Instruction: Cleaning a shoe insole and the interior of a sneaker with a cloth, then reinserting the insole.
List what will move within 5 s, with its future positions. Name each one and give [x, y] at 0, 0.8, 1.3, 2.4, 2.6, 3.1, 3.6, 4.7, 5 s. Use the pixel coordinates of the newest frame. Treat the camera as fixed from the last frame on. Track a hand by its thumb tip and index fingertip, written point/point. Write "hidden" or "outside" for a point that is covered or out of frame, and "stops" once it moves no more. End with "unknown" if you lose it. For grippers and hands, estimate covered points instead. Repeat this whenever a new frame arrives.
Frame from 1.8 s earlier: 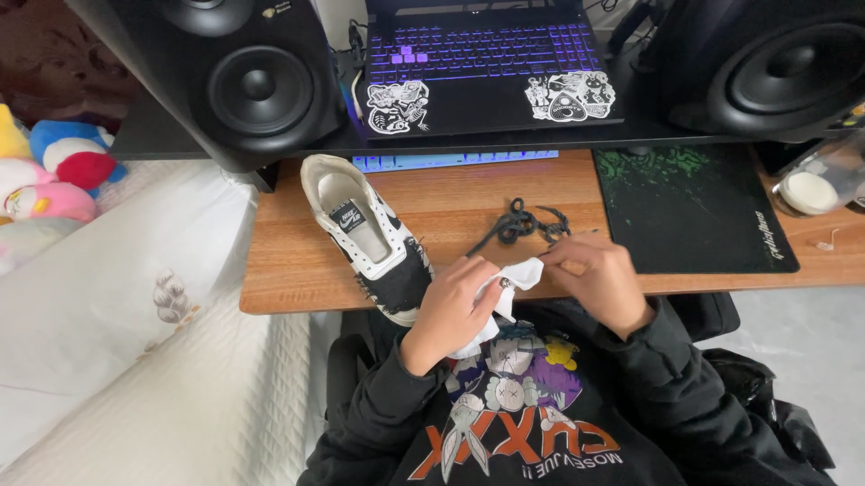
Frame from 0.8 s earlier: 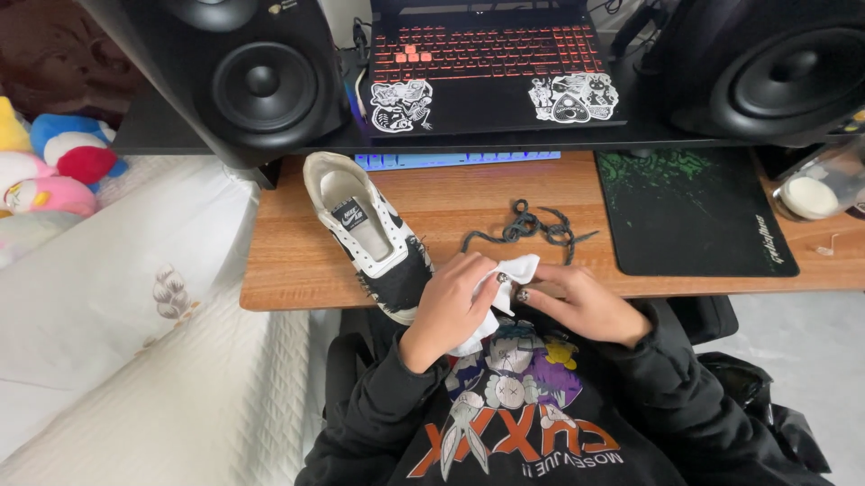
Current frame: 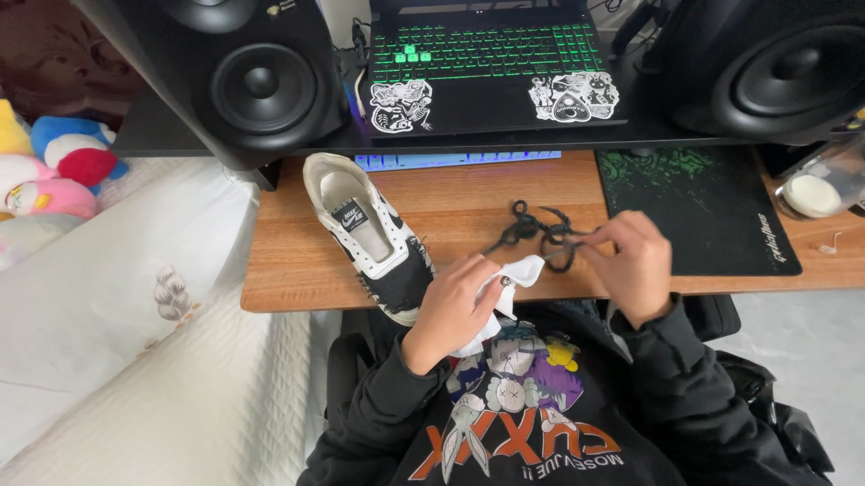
right hand: [582, 247]/[590, 243] [525, 288]/[522, 275] [540, 263]/[542, 263] [514, 294]/[510, 270] [517, 286]/[512, 270] [572, 245]/[569, 240] [519, 287]/[520, 279] [515, 290]/[520, 289] [550, 264]/[554, 258]

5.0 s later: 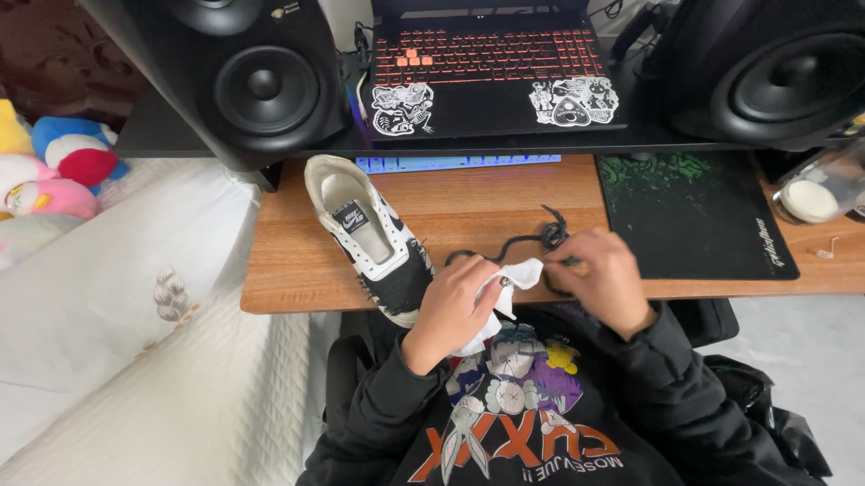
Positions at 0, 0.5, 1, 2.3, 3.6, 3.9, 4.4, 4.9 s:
right hand: [550, 267]/[554, 261] [527, 290]/[533, 274] [551, 266]/[553, 260] [579, 245]/[582, 243] [531, 287]/[529, 259] [507, 303]/[506, 292] [540, 271]/[539, 265] [566, 263]/[565, 244]

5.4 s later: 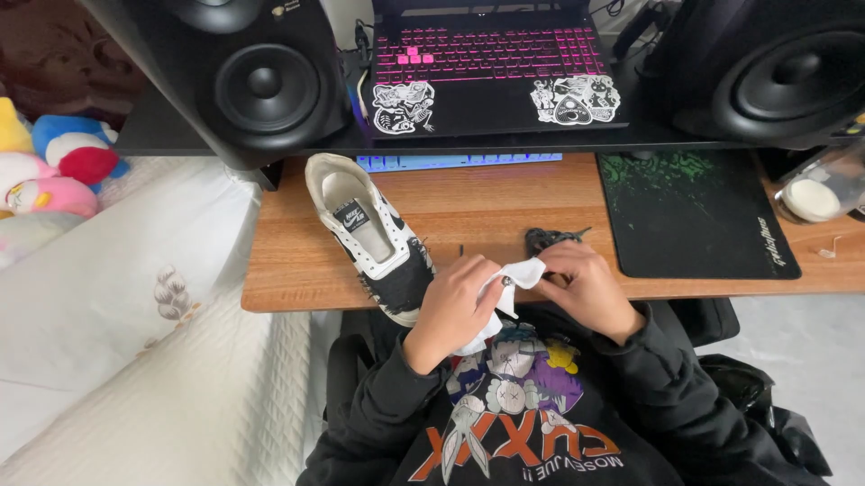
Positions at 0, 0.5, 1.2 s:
right hand: [529, 282]/[532, 279] [557, 264]/[558, 252] [548, 267]/[549, 258]

